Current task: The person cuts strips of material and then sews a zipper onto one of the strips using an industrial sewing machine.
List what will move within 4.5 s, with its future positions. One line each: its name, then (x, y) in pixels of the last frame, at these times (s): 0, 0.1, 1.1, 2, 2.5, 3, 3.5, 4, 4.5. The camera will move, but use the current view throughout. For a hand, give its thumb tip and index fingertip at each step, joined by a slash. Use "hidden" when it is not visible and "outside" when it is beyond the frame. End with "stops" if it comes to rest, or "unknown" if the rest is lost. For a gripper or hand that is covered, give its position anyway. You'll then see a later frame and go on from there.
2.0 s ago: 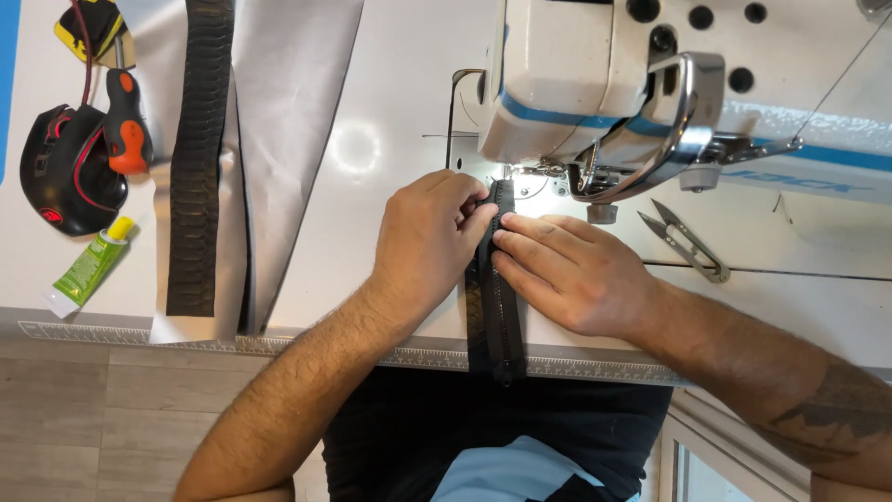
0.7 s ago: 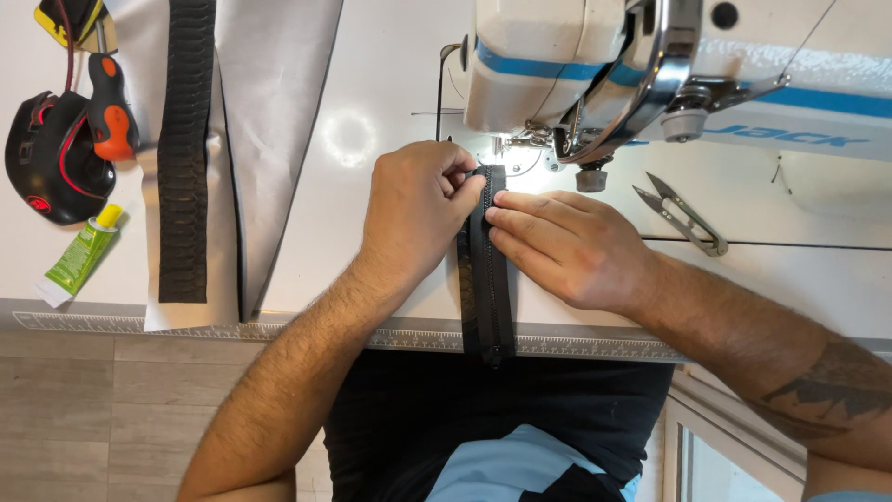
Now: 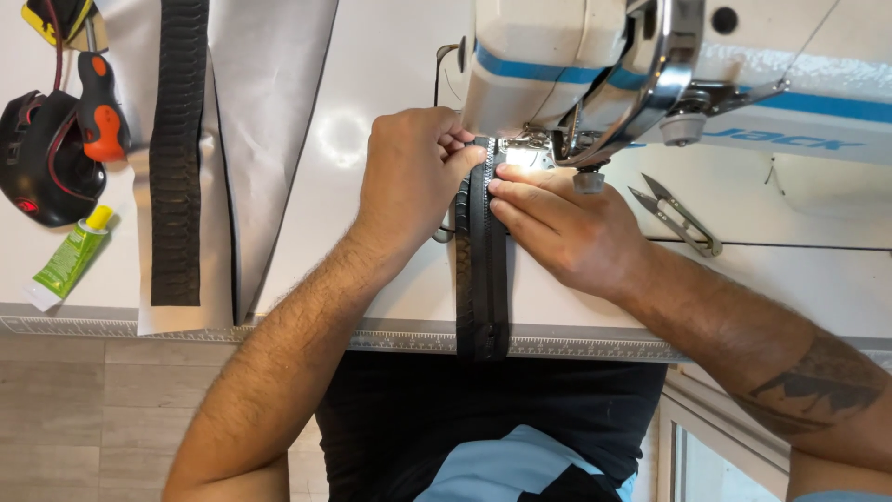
left hand: (473, 147)/(468, 140) (473, 146)/(468, 140) (487, 161)/(486, 152) (490, 160)/(487, 157) (494, 159)/(491, 154) (493, 161)/(491, 158) (497, 160)/(494, 158) (495, 162)/(491, 157) (491, 155)/(498, 157)
right hand: (498, 207)/(490, 201) (498, 207)/(491, 201) outside/(885, 275) unknown

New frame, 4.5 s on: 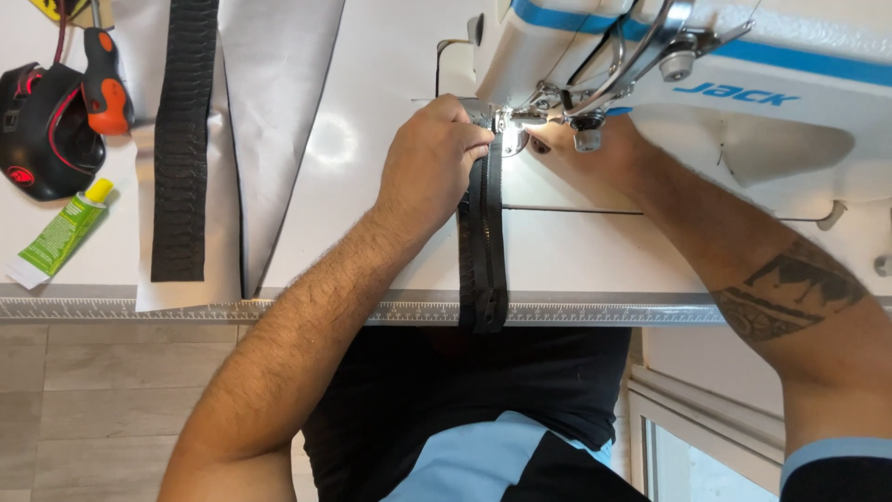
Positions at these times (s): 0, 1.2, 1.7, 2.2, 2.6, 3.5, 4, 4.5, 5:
left hand: (478, 141)/(485, 143) (476, 146)/(482, 146) (472, 152)/(479, 149) (473, 156)/(474, 153) (477, 153)/(481, 144) (486, 164)/(488, 154) (485, 161)/(485, 151) (485, 167)/(483, 157) (482, 160)/(483, 150)

